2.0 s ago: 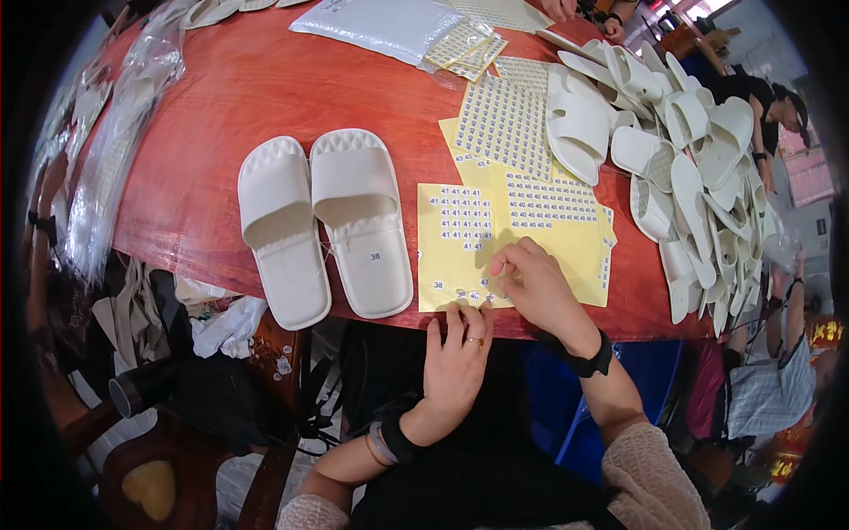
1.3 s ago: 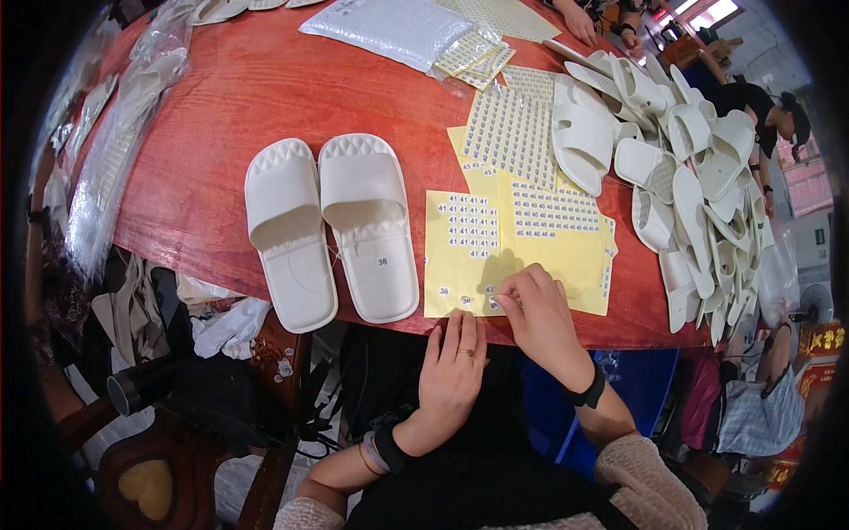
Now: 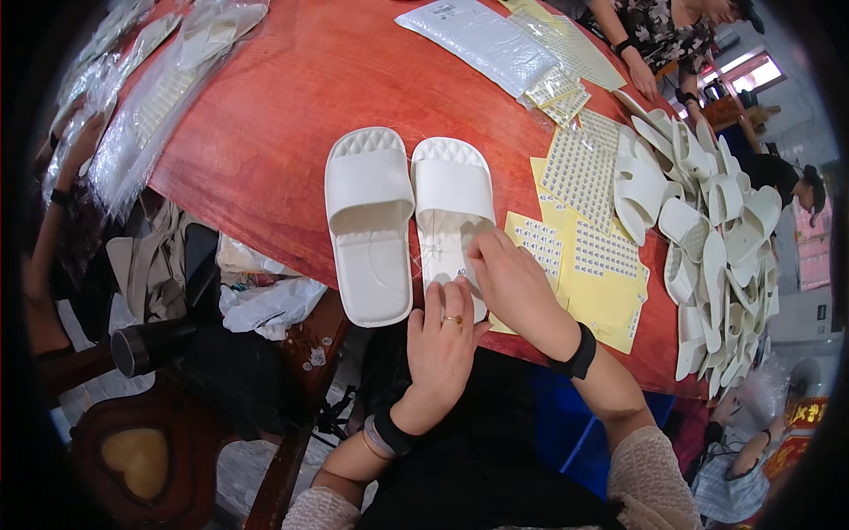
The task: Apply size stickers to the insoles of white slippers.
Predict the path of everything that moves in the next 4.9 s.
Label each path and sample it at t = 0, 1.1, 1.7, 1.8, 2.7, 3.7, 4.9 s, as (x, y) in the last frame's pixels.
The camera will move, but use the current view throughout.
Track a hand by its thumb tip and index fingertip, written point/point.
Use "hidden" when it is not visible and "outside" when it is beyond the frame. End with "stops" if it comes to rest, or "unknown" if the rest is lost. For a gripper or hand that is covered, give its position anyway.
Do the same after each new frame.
white slipper, left foot: (370, 225) (357, 225) (539, 256) (606, 291) hidden hidden hidden
white slipper, right foot: (454, 225) (436, 216) (611, 239) (675, 253) hidden hidden hidden
left hand: (480, 324)/(458, 281) (338, 291)/(346, 300) (505, 361)/(499, 329) (539, 390)/(535, 383) (569, 455)/(571, 448) (594, 465)/(595, 463) (465, 28)/(465, 34)
right hand: (476, 266)/(477, 257) (432, 290)/(460, 253) (591, 325)/(555, 280) (625, 349)/(614, 311) (690, 290)/(691, 280) (563, 353)/(558, 343) (651, 343)/(656, 332)

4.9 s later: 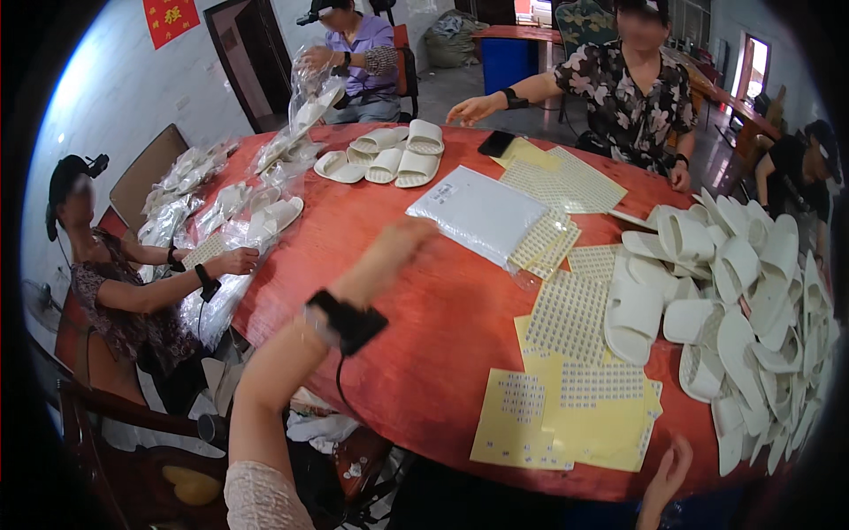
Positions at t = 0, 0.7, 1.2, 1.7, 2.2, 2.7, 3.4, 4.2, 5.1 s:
white slipper, left foot: (417, 167) (417, 167) (352, 117) (391, 207) (384, 415) (383, 399) (379, 390) stops
white slipper, right foot: (385, 164) (385, 164) (341, 188) (425, 359) (485, 429) (443, 389) stops
small size 40 sticker: hidden hidden hidden hidden (493, 453) (471, 437) (441, 412) stops
left hand: (430, 230)/(436, 231) (399, 175)/(406, 180) (288, 128)/(303, 128) (277, 239)/(314, 218) (369, 337)/(382, 340) (392, 319)/(371, 273) (592, 290)/(586, 263) (470, 465)/(469, 438) (382, 432)/(353, 409)
right hand: (673, 451)/(680, 439) (666, 465)/(675, 458) (668, 462)/(679, 452) (566, 425)/(550, 396) (504, 461)/(512, 431) (458, 434)/(465, 409) (490, 451)/(491, 427) (484, 478)/(481, 457) (473, 440)/(473, 422)

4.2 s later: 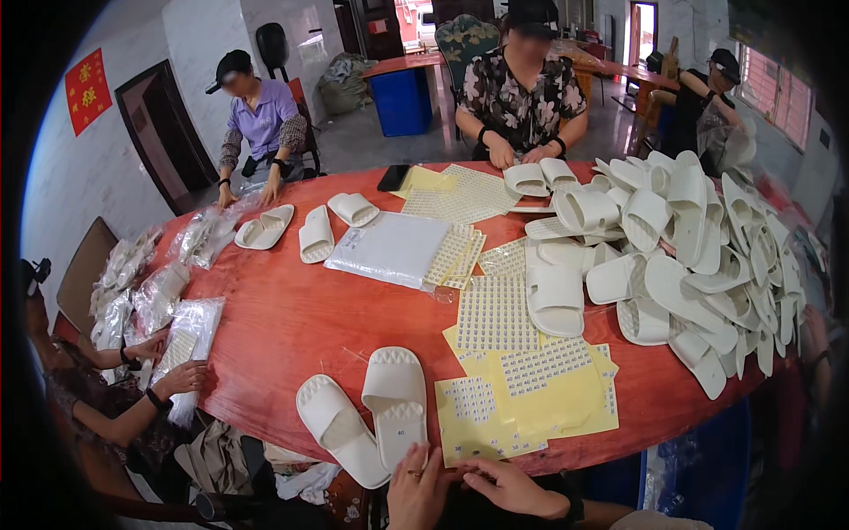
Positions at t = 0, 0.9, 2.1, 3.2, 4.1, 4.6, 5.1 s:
small size 40 sticker: (402, 431) (402, 431) (402, 431) (407, 431) (499, 432) (602, 430) (614, 424)
left hand: (448, 473)/(435, 448) (355, 464)/(322, 449) (447, 477)/(422, 455) (448, 472)/(428, 457) (442, 474)/(419, 457) (427, 478)/(410, 459) (519, 490)/(524, 472)
right hand: (468, 481)/(458, 464) (441, 450)/(435, 433) (433, 434)/(429, 424) (426, 427)/(429, 422) (511, 429)/(516, 425) (607, 433)/(612, 430) (617, 427)/(621, 425)

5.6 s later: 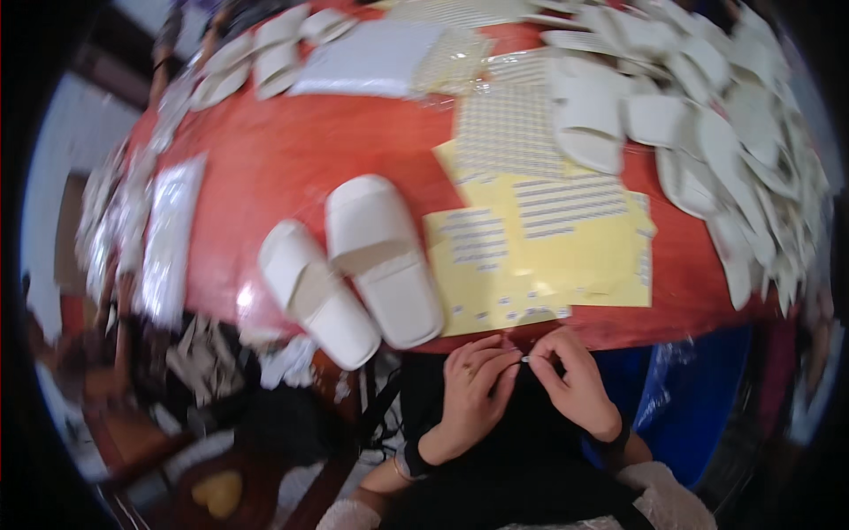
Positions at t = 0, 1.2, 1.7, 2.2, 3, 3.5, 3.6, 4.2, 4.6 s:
small size 40 sticker: (525, 358) (510, 348) (493, 331) (493, 326) (492, 319) stops
left hand: (512, 368)/(516, 355) (485, 374)/(478, 355) (500, 358)/(485, 324) (510, 353)/(488, 321) (521, 375)/(522, 365) (532, 373)/(535, 365) (536, 373)/(538, 361) (571, 320)/(564, 270) (558, 324)/(551, 275)
right hand: (535, 360)/(541, 358) (519, 348)/(526, 346) (500, 322)/(506, 315) (514, 312)/(510, 304) unknown

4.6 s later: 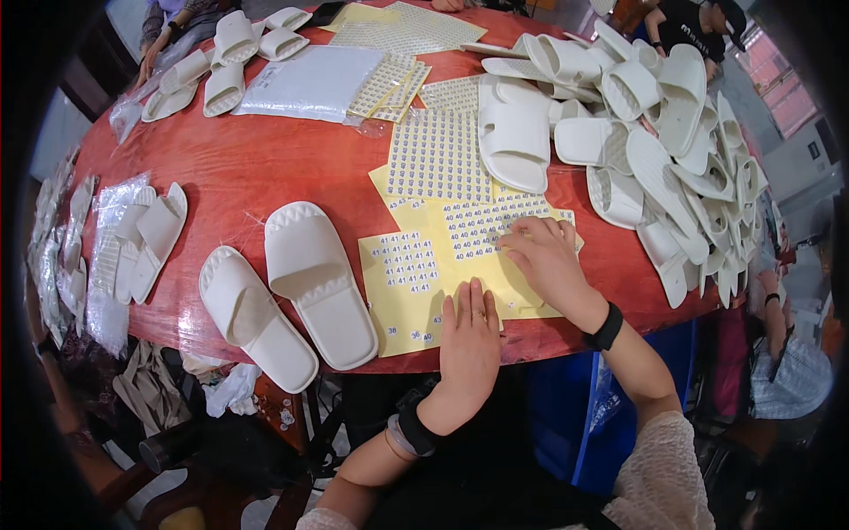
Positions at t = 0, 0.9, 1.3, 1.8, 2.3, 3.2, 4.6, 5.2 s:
white slipper, left foot: (256, 318) (256, 318) (256, 318) (256, 318) (256, 318) (256, 318) (406, 307) (631, 283)
white slipper, right foot: (320, 284) (320, 284) (320, 284) (320, 284) (320, 284) (320, 284) (415, 273) (665, 272)
small size 40 sticker: hidden hidden hidden (501, 247) (455, 267) (354, 312) (443, 360) hidden
left hand: (494, 338)/(483, 292) (495, 329)/(485, 290) (504, 334)/(485, 290) (503, 332)/(487, 288) (503, 326)/(477, 297) (405, 349)/(359, 324) (404, 388)/(414, 365) (460, 366)/(456, 365)
right hand: (513, 257)/(505, 244) (504, 256)/(501, 245) (501, 257)/(499, 245) (505, 253)/(504, 242) (459, 270)/(461, 259) (349, 292)/(345, 282) (455, 359)/(438, 320) (657, 299)/(671, 283)

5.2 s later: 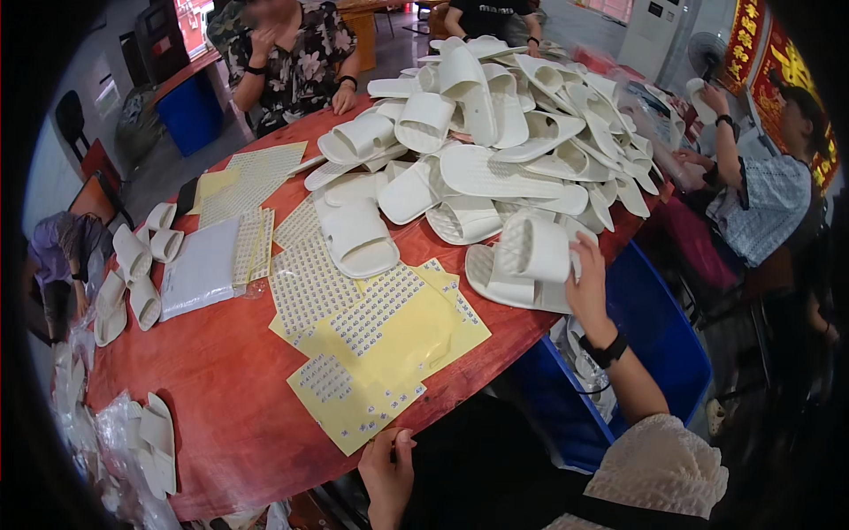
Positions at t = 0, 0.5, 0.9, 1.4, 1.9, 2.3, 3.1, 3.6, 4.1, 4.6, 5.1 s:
white slipper, right foot: (547, 246) (538, 246) (541, 230) stops
white slipper, right foot: (159, 441) (159, 441) (159, 441) (163, 438) (284, 417) (290, 413) (288, 430) stops
white slipper, left foot: (138, 441) (138, 441) (138, 441) (138, 441) (138, 441) (222, 405) (255, 479) stops
small size 41 sticker: hidden hidden hidden hidden (295, 451) (299, 451) (316, 463) stops
left hand: (406, 433)/(405, 434) (399, 426)/(395, 426) (314, 428)/(309, 429) (168, 424)/(164, 426) (234, 422)/(233, 414) (230, 432)/(203, 417) (313, 498)/(291, 492) (361, 474)/(334, 467) stops
right hand: (563, 269)/(567, 247) (537, 296)/(549, 258) (565, 231)/(560, 221) (572, 277)/(565, 268) (403, 373)/(395, 368) (305, 404)/(294, 368) (331, 440)/(324, 435) (334, 455)/(331, 451) stops

